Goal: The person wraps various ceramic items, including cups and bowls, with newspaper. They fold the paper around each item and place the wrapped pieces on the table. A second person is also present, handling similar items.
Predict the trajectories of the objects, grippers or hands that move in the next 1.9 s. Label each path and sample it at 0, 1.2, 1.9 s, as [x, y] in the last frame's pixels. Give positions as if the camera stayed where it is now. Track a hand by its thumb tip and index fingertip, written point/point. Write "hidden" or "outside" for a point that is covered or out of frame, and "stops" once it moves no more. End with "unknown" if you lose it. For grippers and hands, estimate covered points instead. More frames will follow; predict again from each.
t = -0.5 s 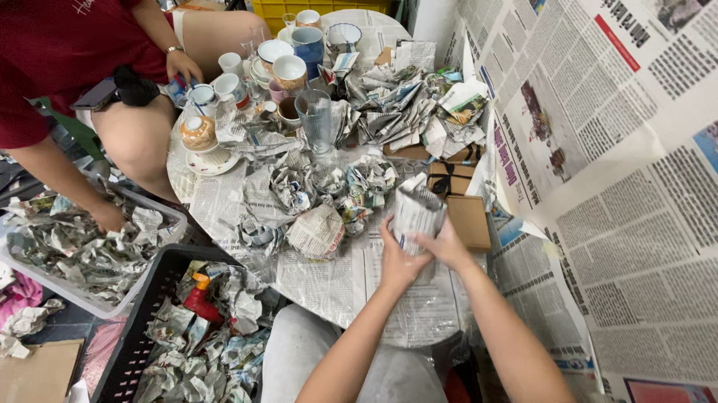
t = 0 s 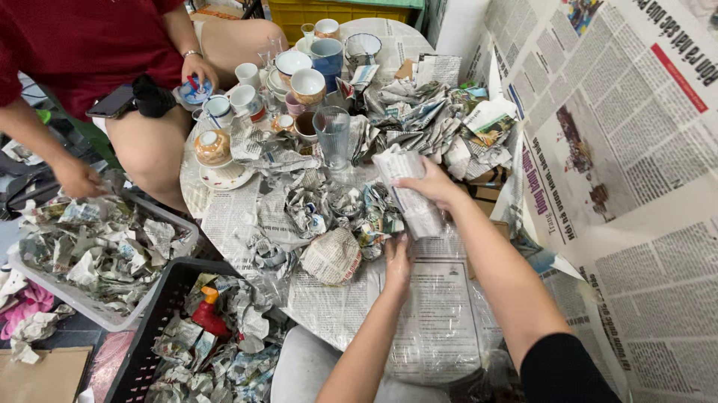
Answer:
newspaper-wrapped cylindrical item: [407, 193] [380, 170] [388, 171]
left hand: [403, 238]/[397, 232] [391, 213]/[398, 206] [356, 311]/[361, 296]
right hand: [397, 183]/[413, 156] [389, 199]/[406, 166] [470, 342]/[475, 308]

